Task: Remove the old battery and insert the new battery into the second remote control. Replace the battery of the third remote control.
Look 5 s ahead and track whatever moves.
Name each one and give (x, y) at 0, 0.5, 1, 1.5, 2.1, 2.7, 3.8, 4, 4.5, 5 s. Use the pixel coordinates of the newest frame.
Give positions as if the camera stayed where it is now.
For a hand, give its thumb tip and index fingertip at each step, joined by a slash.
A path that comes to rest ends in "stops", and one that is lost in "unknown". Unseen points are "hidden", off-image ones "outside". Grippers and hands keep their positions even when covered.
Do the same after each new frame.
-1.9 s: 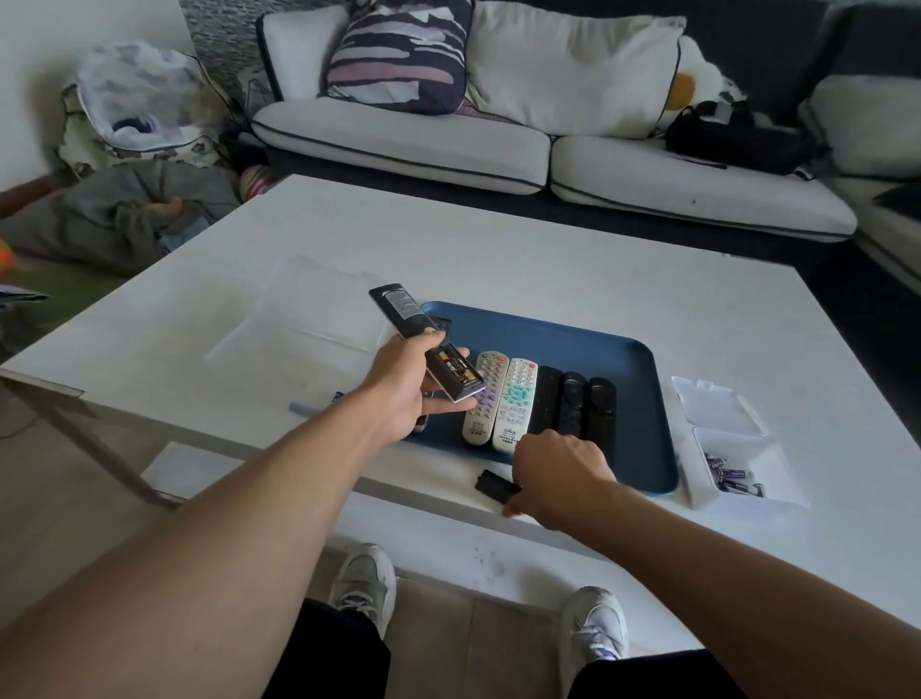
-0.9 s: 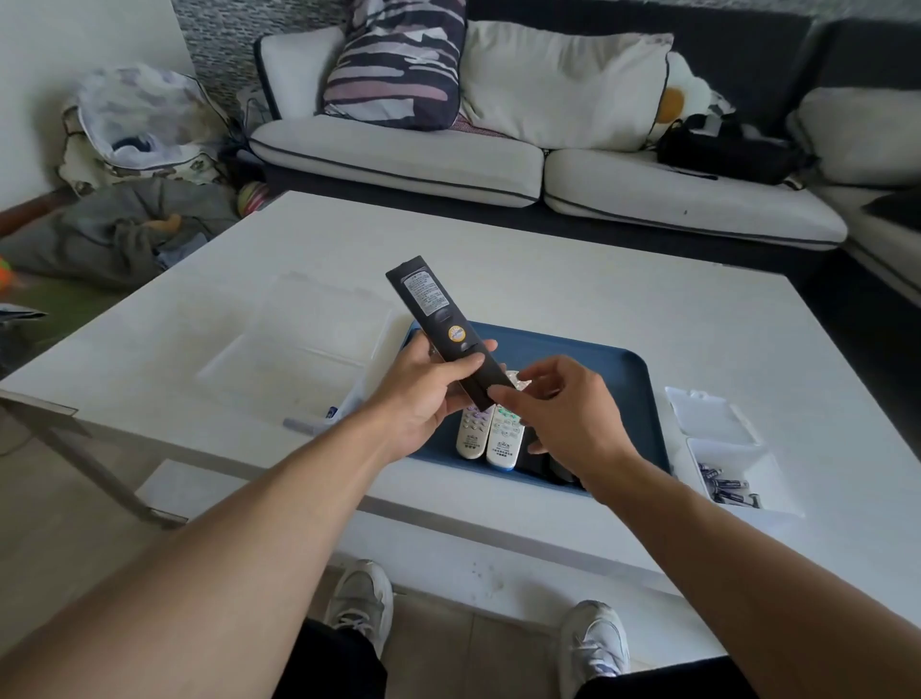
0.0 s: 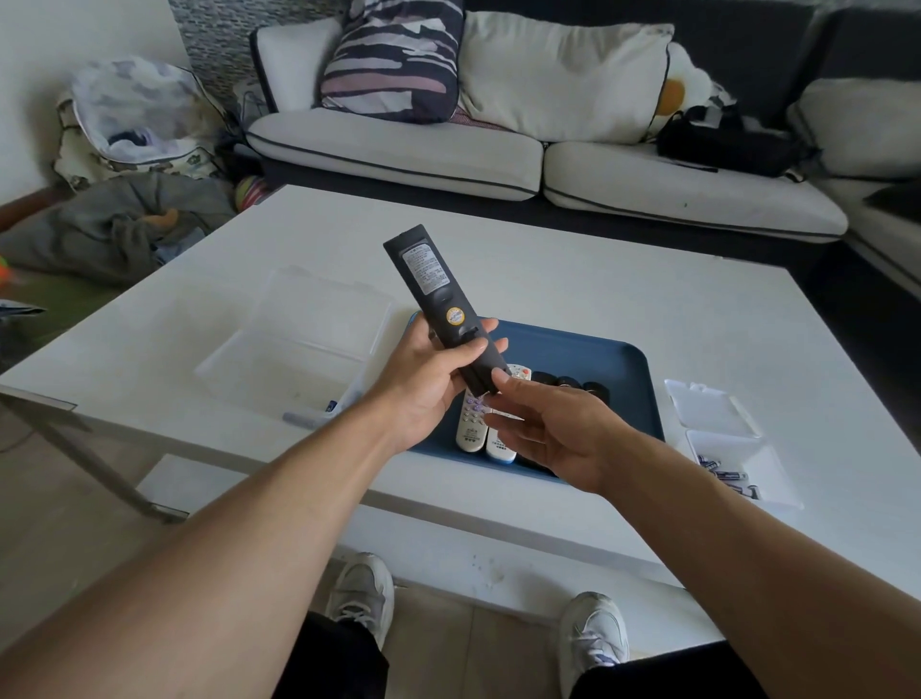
rectangular remote with white face and black back: (448, 310) (451, 314) (451, 316) (481, 351) (440, 385) (450, 357) stops
rounded remote with gray face and black back: (472, 421) (472, 421) (472, 421) (472, 421) (472, 421) (472, 421) (436, 327) (457, 337) (488, 345) (486, 352)
black battery cover with white label: hidden hidden hidden hidden hidden hidden (459, 366) (452, 368) (474, 378) (480, 394)
left hand: (485, 345)/(477, 311) (480, 334)/(482, 315) (451, 310)/(478, 313) (396, 374)/(401, 346) (402, 395)/(408, 367) (478, 443)/(459, 381) (456, 333)/(456, 330) (449, 319)/(474, 348) (461, 328)/(499, 360) (461, 338)/(491, 362)
right hand: (491, 375)/(484, 389) (493, 368)/(484, 387) (495, 366)/(489, 386) (496, 359)/(499, 368) (444, 447)/(445, 445) (487, 366)/(504, 352) (489, 347)/(504, 350) (484, 360)/(485, 353) (485, 364)/(481, 340) (470, 384)/(497, 362)

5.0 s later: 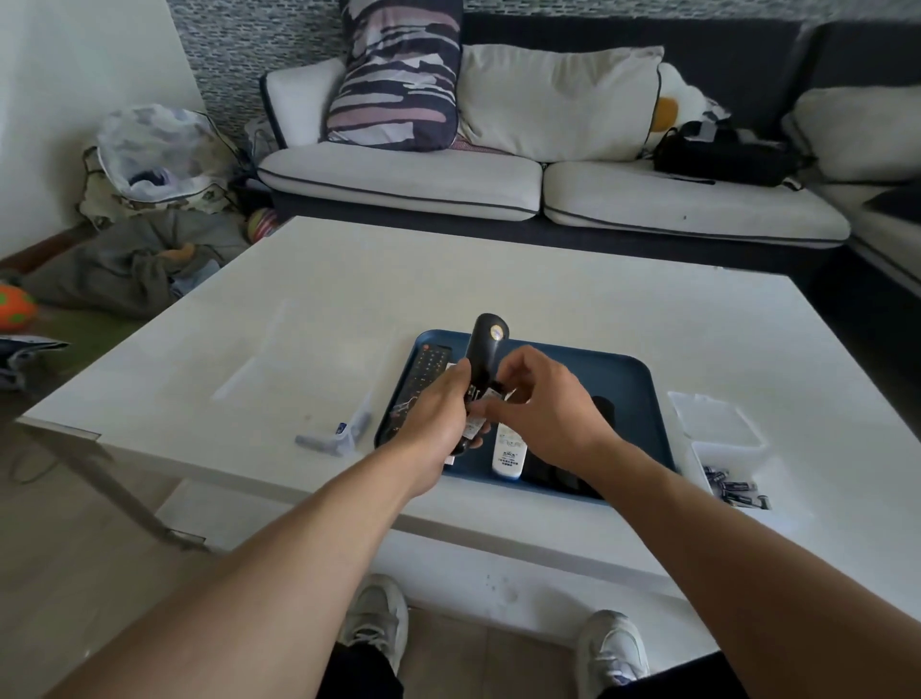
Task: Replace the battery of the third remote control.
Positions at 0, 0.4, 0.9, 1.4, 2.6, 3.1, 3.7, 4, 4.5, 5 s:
rounded remote with gray face and black back: (481, 373) (451, 379) (472, 371) (498, 378) (487, 380) (491, 385) (467, 400) (449, 404) (467, 411) (484, 415)
black battery cover with white label: (481, 412) (510, 503) (532, 509) stops
pair of dark purple batteries: hidden (458, 397) (478, 386) (497, 397) (482, 399) (493, 400) (506, 401) (514, 402) hidden hidden
left hand: (462, 359)/(492, 380) (446, 372)/(469, 377) (464, 357)/(484, 361) (484, 364)/(521, 385) (469, 361)/(496, 385) (475, 371)/(508, 399) (454, 383)/(484, 413) (439, 390)/(460, 413) (459, 408)/(477, 423) (442, 419)/(459, 418)
right hand: (472, 403)/(498, 381) (508, 501)/(518, 496) (529, 503)/(547, 488) (502, 405)/(492, 375) (525, 396)/(504, 377) (478, 415)/(471, 408) (477, 431)/(455, 423) (502, 376)/(498, 391) (453, 460)/(481, 441) (461, 443)/(484, 427)

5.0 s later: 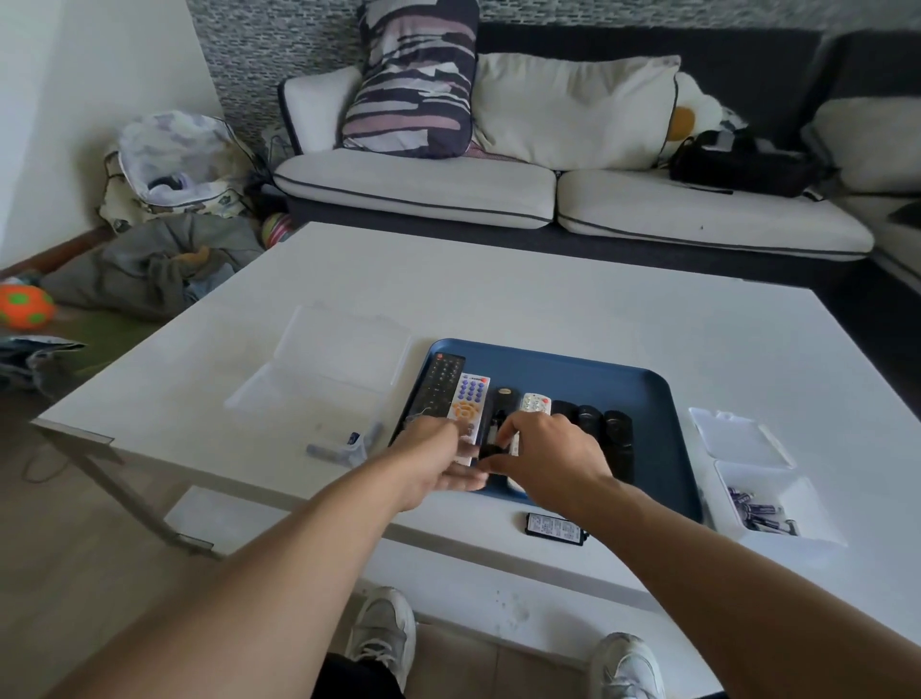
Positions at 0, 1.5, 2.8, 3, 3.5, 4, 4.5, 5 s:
small purple battery: hidden hidden hidden hidden hidden (735, 499) (680, 406) (553, 397)
small purple battery: hidden hidden hidden hidden hidden hidden (686, 445) (582, 436)
left hand: (456, 431)/(473, 430) (309, 436)/(293, 427) (636, 430)/(615, 413) (724, 487)/(683, 415) (775, 544)/(711, 408) (783, 546)/(709, 412) (557, 402)/(550, 372) (485, 455)/(485, 447)
right hand: (476, 456)/(500, 441) (353, 418)/(342, 428) (779, 441)/(744, 432) (785, 472)/(752, 467) (759, 504)/(727, 493) (754, 489)/(747, 493) (677, 429)/(674, 430) (555, 407)/(535, 393)

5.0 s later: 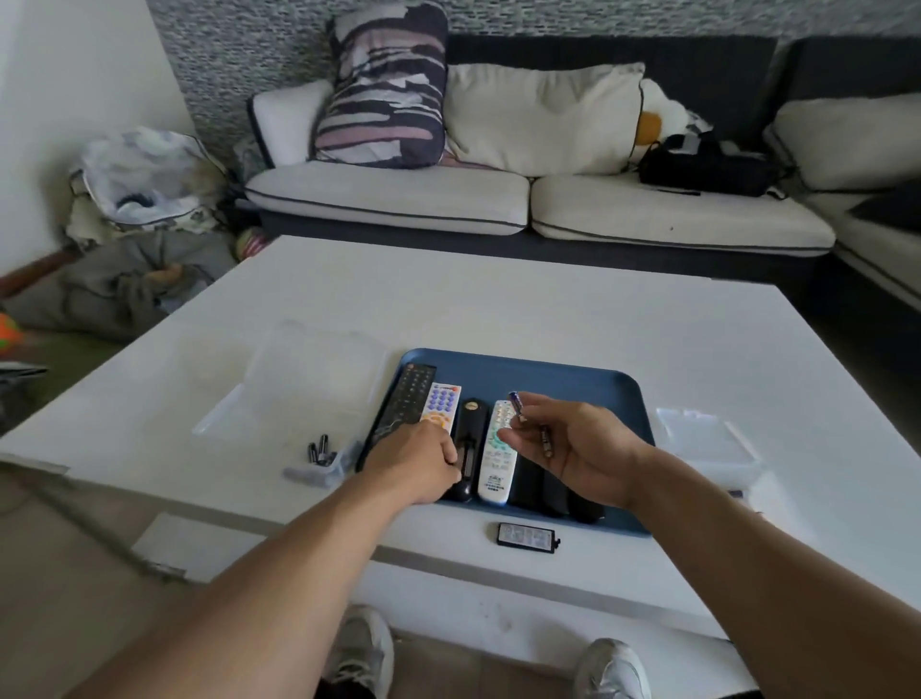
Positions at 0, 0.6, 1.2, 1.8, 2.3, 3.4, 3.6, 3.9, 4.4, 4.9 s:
rounded remote with gray face and black back: (466, 448) (468, 441) (464, 437) (425, 378) (439, 384) (478, 401) (482, 404) (480, 410) (449, 393) (450, 396)
small purple battery: (517, 405) hidden hidden hidden (473, 402) (477, 418) (478, 427) (476, 436) (456, 417) (464, 423)
small purple battery: (547, 442) hidden hidden (492, 437) (518, 451) hidden hidden hidden (558, 447) (496, 407)
left hand: (455, 466)/(455, 458) (423, 444)/(428, 440) (433, 424)/(436, 446) (427, 384)/(444, 387) (442, 394)/(459, 393) (469, 384)/(494, 401) (477, 389)/(498, 406) (479, 402)/(494, 413) (452, 393)/(461, 390) (460, 408)/(466, 395)
right hand: (518, 415)/(500, 402) (447, 493)/(460, 463) (441, 468)/(459, 455) (475, 458)/(463, 444) (472, 413)/(452, 428) (483, 406)/(477, 394) (479, 412)/(485, 393) (477, 419)/(506, 402) (522, 392)/(513, 438) (488, 420)/(489, 416)

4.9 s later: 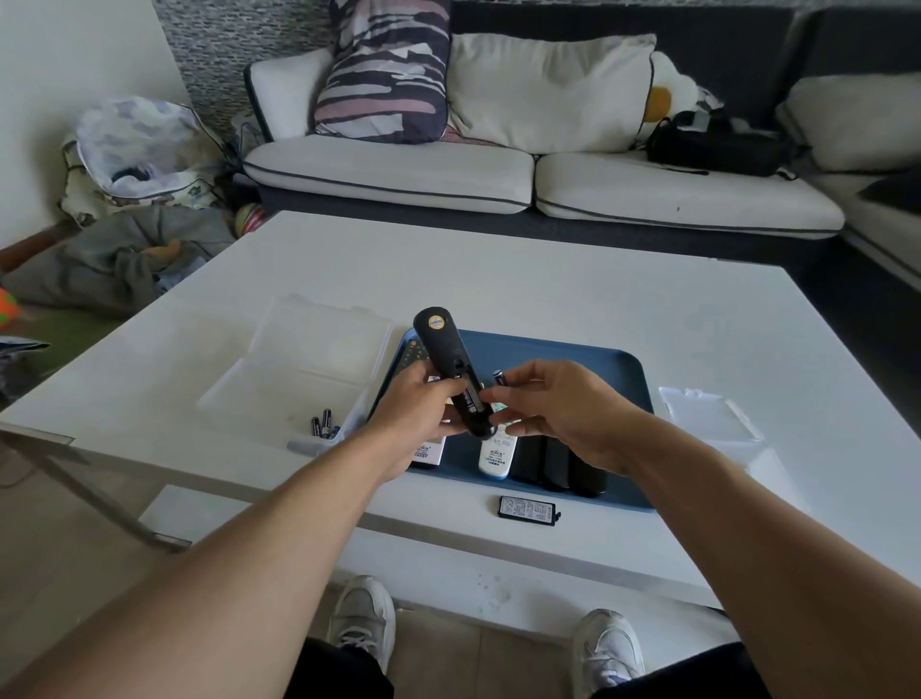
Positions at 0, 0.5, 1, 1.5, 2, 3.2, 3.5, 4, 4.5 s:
rounded remote with gray face and black back: (453, 372) (452, 367) (457, 370) (461, 374) (467, 383) (457, 390) (474, 390) (484, 388) (485, 390)
black battery cover with white label: (527, 510) (527, 510) (527, 510) (527, 510) (527, 510) (528, 421) (528, 395) (492, 404) (491, 413)
small purple battery: (501, 382) (492, 387) (483, 396) (487, 397) (493, 406) (473, 399) (483, 406) hidden hidden
left hand: (464, 383)/(470, 371) (461, 367)/(472, 366) (480, 379)/(474, 372) (483, 375)/(477, 374) (490, 388)/(487, 389) (453, 367)/(474, 384) (477, 355)/(495, 385) (484, 351)/(513, 376) (498, 372)/(508, 388)
right hand: (493, 395)/(494, 391) (502, 405)/(498, 391) (485, 384)/(494, 396) (490, 410)/(507, 410) (492, 409)/(517, 398) (547, 419)/(522, 430) (520, 390)/(536, 358) (486, 400)/(492, 368) (485, 410)/(525, 388)

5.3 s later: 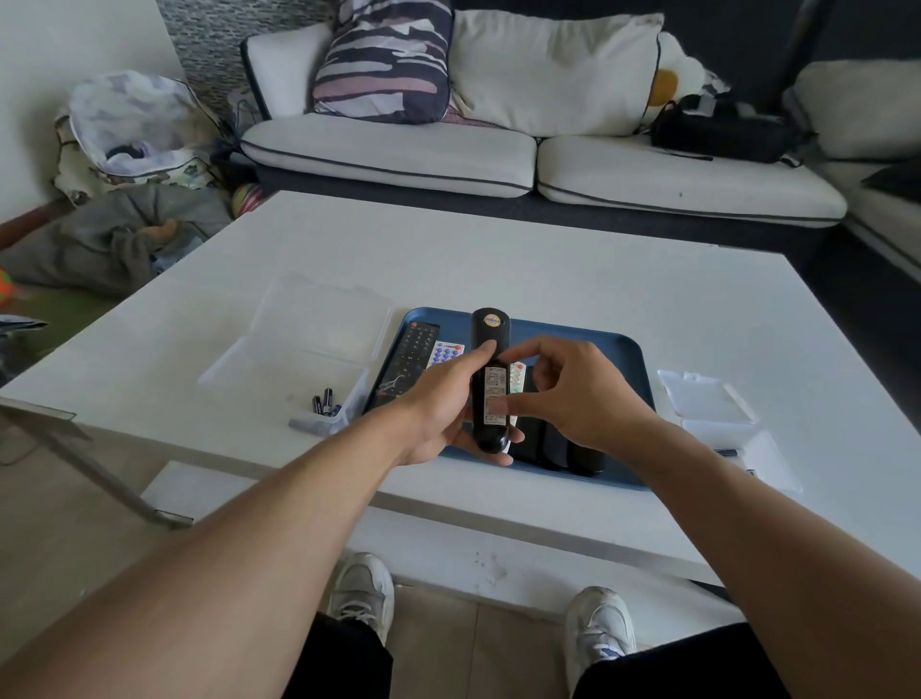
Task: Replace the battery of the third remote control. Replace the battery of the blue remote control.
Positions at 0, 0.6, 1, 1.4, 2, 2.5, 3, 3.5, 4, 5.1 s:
rounded remote with gray face and black back: (491, 379) (484, 376) (446, 346) (456, 368) (466, 389) stops
black battery cover with white label: (495, 395) (490, 396) (454, 364) hidden hidden hidden hidden hidden hidden hidden
blue remote with white face: (515, 402) (515, 402) (515, 402) (515, 402) (515, 402) (515, 402) (515, 402) (478, 355) (466, 331) (470, 335)
blue battery cover: hidden hidden hidden hidden hidden hidden hidden hidden (475, 372) (506, 433)
left hand: (497, 344)/(519, 389) (496, 359)/(511, 380) (446, 326)/(470, 351) (463, 345)/(475, 368) (421, 412)/(431, 372) (449, 412)/(434, 377) (477, 442)/(474, 392) (507, 437)/(478, 369) (469, 354)/(500, 368) (449, 341)/(487, 365)
right hand: (490, 397)/(503, 365) (487, 399)/(507, 385) (474, 392)/(479, 374) (464, 400)/(452, 374) (463, 429)/(458, 394) (459, 424)/(449, 413) (493, 377)/(515, 353) (497, 339)/(517, 323) (495, 335)/(488, 338) (512, 433)/(521, 424)

